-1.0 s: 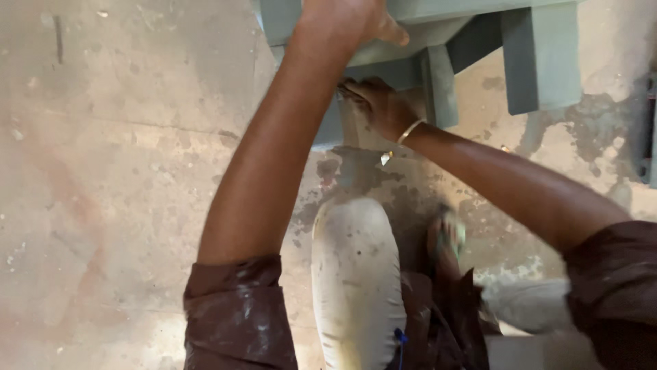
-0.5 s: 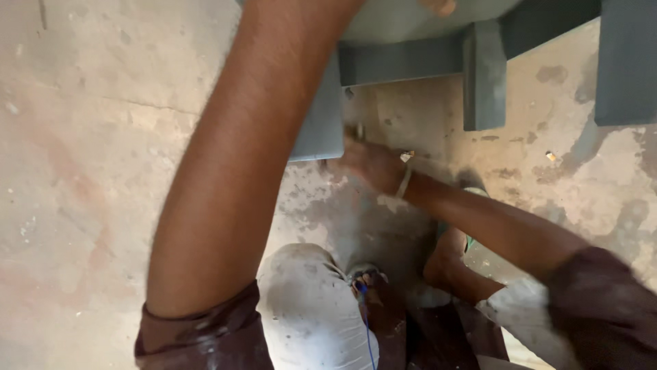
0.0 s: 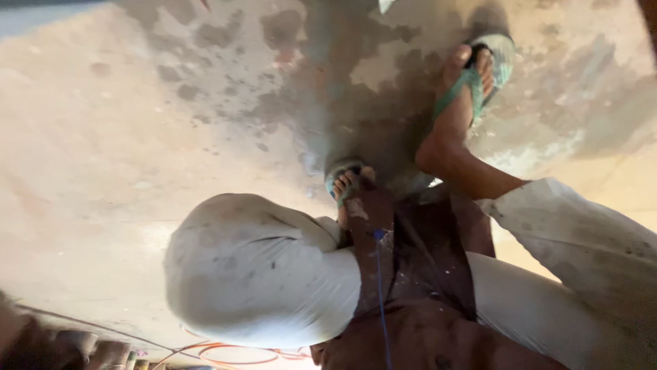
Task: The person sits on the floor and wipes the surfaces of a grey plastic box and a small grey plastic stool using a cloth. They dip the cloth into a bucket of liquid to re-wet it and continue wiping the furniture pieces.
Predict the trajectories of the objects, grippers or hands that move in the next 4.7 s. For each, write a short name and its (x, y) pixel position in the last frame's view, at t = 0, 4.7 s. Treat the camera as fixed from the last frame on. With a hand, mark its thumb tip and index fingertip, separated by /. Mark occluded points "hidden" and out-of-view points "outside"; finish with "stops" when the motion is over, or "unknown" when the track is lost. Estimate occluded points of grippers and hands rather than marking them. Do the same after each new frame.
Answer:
right hand: (454, 102)/(482, 68) outside

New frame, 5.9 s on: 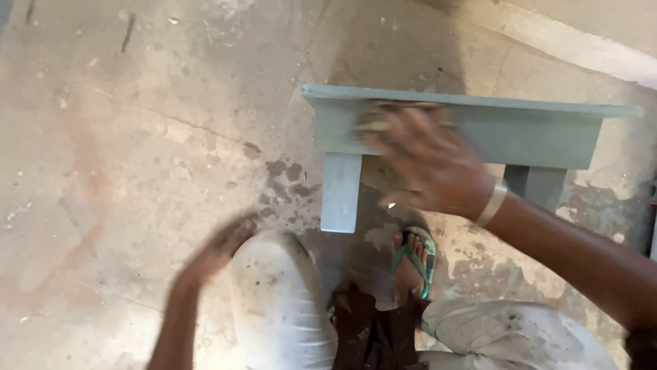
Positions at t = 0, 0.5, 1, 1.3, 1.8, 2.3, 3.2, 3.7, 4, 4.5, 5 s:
small grey stool: (457, 144) (457, 144) (446, 140) (451, 139) (472, 113) (387, 99) (382, 103) (386, 111) (373, 99) (375, 99) (368, 105)
stained wiping cloth: (385, 121) (521, 135) (345, 165) (515, 233) (508, 200) (524, 168) (432, 203) (314, 87) (361, 85) (228, 69) (578, 90)
left hand: (252, 221)/(248, 205) (311, 168)/(282, 107) (334, 145)/(314, 89) (335, 153)/(312, 95) (412, 119)/(424, 16) (434, 116)/(473, 41) (305, 116)/(271, 62) (164, 36)/(198, 56) (179, 32)/(220, 36) (157, 10)/(216, 26) (158, 28)/(217, 27)
right hand: (383, 201)/(372, 134) (511, 152)/(504, 123) (360, 192)/(348, 159) (520, 222)/(524, 196) (522, 195)/(518, 189) (524, 178)/(527, 160) (447, 196)/(427, 191) (323, 188)/(289, 104) (365, 158)/(346, 71) (273, 110)/(240, 69) (582, 104)/(574, 81)

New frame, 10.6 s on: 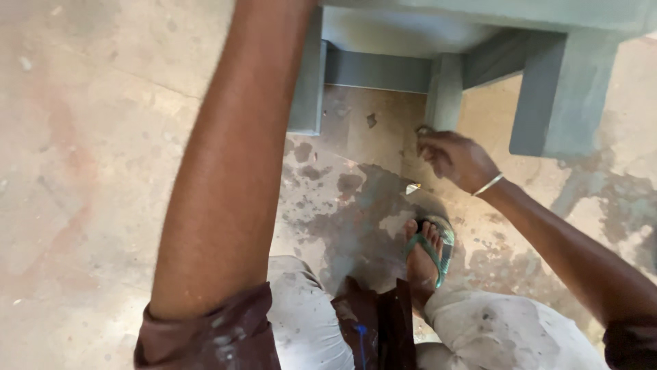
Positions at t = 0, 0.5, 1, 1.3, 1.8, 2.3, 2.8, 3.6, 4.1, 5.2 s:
small grey stool: hidden (443, 76) (430, 93) (421, 84) (421, 84) (421, 84) (421, 84) (414, 80) (417, 73) (373, 83)
stained wiping cloth: (425, 137) (315, 118) (257, 138) (226, 140) (600, 74) (305, 8) (495, 62) (503, 239) (416, 54) hidden
right hand: (431, 155)/(421, 137) (313, 145)/(319, 102) (314, 160)/(257, 154) (273, 125)/(227, 136) (619, 102)/(583, 85) (364, 48)/(315, 25) (517, 106)/(479, 67) (540, 251)/(507, 246) (415, 128)/(392, 75) unknown

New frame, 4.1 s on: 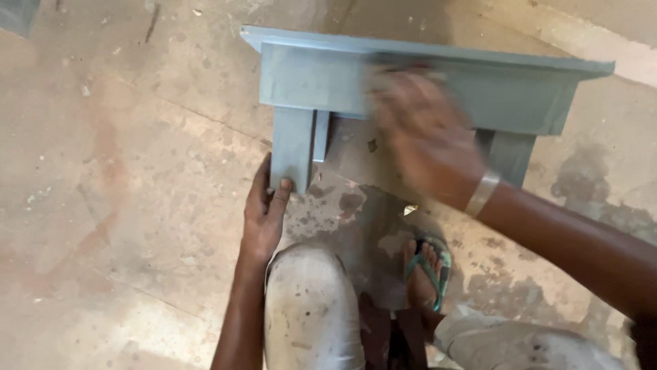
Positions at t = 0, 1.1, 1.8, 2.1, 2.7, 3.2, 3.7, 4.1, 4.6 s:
small grey stool: (411, 103) (376, 114) (376, 114) (376, 114) (376, 114) (376, 114) (376, 114) (376, 114) hidden
stained wiping cloth: (395, 74) hidden hidden hidden hidden hidden hidden hidden outside

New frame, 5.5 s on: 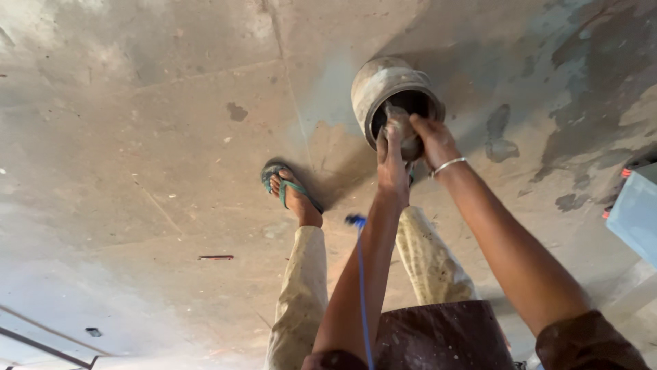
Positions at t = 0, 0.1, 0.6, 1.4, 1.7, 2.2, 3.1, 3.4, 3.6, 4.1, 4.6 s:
stained wiping cloth: (404, 132) (400, 129) (403, 118) (393, 118) (397, 101) (397, 101) (396, 101) hidden hidden hidden hidden
left hand: (391, 132)/(388, 129) (390, 123)/(397, 123) (388, 112)/(410, 113) (375, 137)/(383, 132) (371, 147)/(385, 140) (369, 149)/(384, 140) (374, 161)/(396, 154) (378, 172)/(397, 166) (375, 211)/(392, 199) outside outside
right hand: (416, 117)/(404, 124) (411, 130)/(406, 134) (403, 104)/(401, 99) (388, 125)/(397, 114) (389, 108)/(395, 111) (382, 121)/(389, 113) (389, 110)/(404, 111) (392, 101)/(398, 109) (401, 160)/(401, 134) outside outside

